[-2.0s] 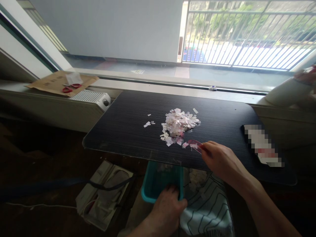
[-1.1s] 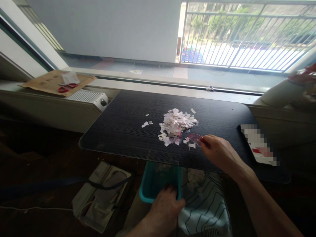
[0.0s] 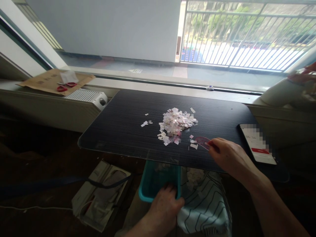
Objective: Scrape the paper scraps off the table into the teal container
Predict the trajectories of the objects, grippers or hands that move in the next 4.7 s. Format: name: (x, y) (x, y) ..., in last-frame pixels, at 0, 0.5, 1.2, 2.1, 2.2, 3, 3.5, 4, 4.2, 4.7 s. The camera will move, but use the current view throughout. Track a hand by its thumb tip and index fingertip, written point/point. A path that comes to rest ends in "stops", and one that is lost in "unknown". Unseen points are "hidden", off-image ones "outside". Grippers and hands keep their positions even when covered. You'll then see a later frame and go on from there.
translucent pink plastic scraper: (203, 142) (203, 142) (203, 143) (184, 144) (186, 148) (205, 149) (208, 157) (208, 168) (206, 164) (209, 174)
right hand: (211, 146)/(210, 150) (209, 146)/(208, 150) (209, 146)/(208, 150) (193, 148)/(192, 154) (194, 152)/(193, 158) (212, 152)/(210, 156) (216, 159)/(209, 159) (220, 171)/(212, 170) (218, 167)/(209, 167) (221, 179)/(212, 180)

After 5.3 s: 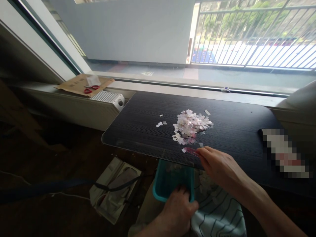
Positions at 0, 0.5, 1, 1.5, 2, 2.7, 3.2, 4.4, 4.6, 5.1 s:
translucent pink plastic scraper: (192, 152) (191, 151) (205, 155) (212, 158) (211, 157) (228, 175) (189, 141) (192, 150) (191, 156) (188, 152)
right hand: (202, 155)/(198, 160) (199, 151)/(196, 154) (214, 160)/(211, 163) (221, 162)/(218, 165) (220, 162)/(218, 167) (239, 182)/(234, 186) (195, 145)/(194, 150) (201, 156)/(197, 158) (200, 159)/(196, 163) (197, 157)/(192, 159)

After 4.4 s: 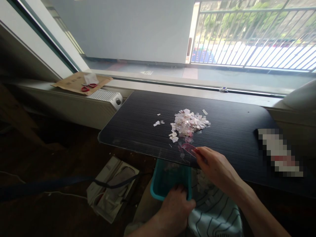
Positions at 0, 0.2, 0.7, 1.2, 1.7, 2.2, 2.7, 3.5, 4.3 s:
translucent pink plastic scraper: (189, 149) (188, 155) (185, 151) (192, 148) (189, 152) (183, 163) (197, 143) (189, 147) (193, 151)
right hand: (198, 155)/(194, 157) (196, 158)/(193, 162) (194, 157)/(189, 158) (200, 156)/(195, 156) (198, 155)/(193, 155) (194, 164)/(188, 168) (204, 148)/(199, 149) (198, 151)/(194, 154) (201, 155)/(197, 158)

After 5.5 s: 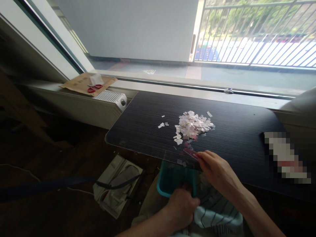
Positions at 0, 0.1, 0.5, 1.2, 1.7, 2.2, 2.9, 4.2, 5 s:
translucent pink plastic scraper: (191, 153) (189, 158) (189, 166) (187, 146) (187, 143) (201, 157) (219, 162) (209, 159) (199, 149)
right hand: (200, 159)/(195, 160) (199, 161)/(193, 162) (201, 172)/(195, 175) (193, 151)/(189, 152) (195, 147)/(193, 150) (211, 162)/(206, 165) (229, 167)/(225, 172) (218, 165)/(212, 167) (206, 156)/(202, 157)

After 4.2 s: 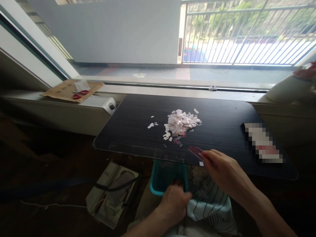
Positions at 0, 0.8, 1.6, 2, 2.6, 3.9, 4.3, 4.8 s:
translucent pink plastic scraper: (197, 153) (188, 145) (177, 156) (175, 160) (174, 156) (213, 167) (211, 166) (203, 143)
left hand: (186, 204)/(187, 201) (186, 204)/(187, 203) (187, 205)/(187, 203) (187, 205)/(187, 202) (186, 204)/(186, 202) (184, 213)/(189, 199) (185, 215)/(188, 199) (182, 206)/(186, 203)
right hand: (204, 157)/(200, 160) (194, 150)/(190, 151) (186, 158)/(181, 160) (184, 162)/(179, 164) (183, 158)/(179, 159) (227, 175)/(219, 172) (225, 171)/(219, 172) (210, 147)/(206, 147)

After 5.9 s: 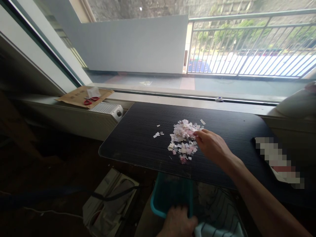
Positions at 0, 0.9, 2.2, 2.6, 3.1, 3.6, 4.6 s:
translucent pink plastic scraper: (191, 133) (202, 156) (215, 173) (208, 171) (224, 187) (234, 165) (184, 159)
pile of paper scraps: (184, 138) (193, 141) stops
right hand: (197, 136)/(194, 138) (209, 160)/(202, 158) (227, 180)/(220, 180) (218, 178)/(212, 179) (236, 196)/(230, 200) (243, 173)/(237, 171) (192, 163)/(188, 164)

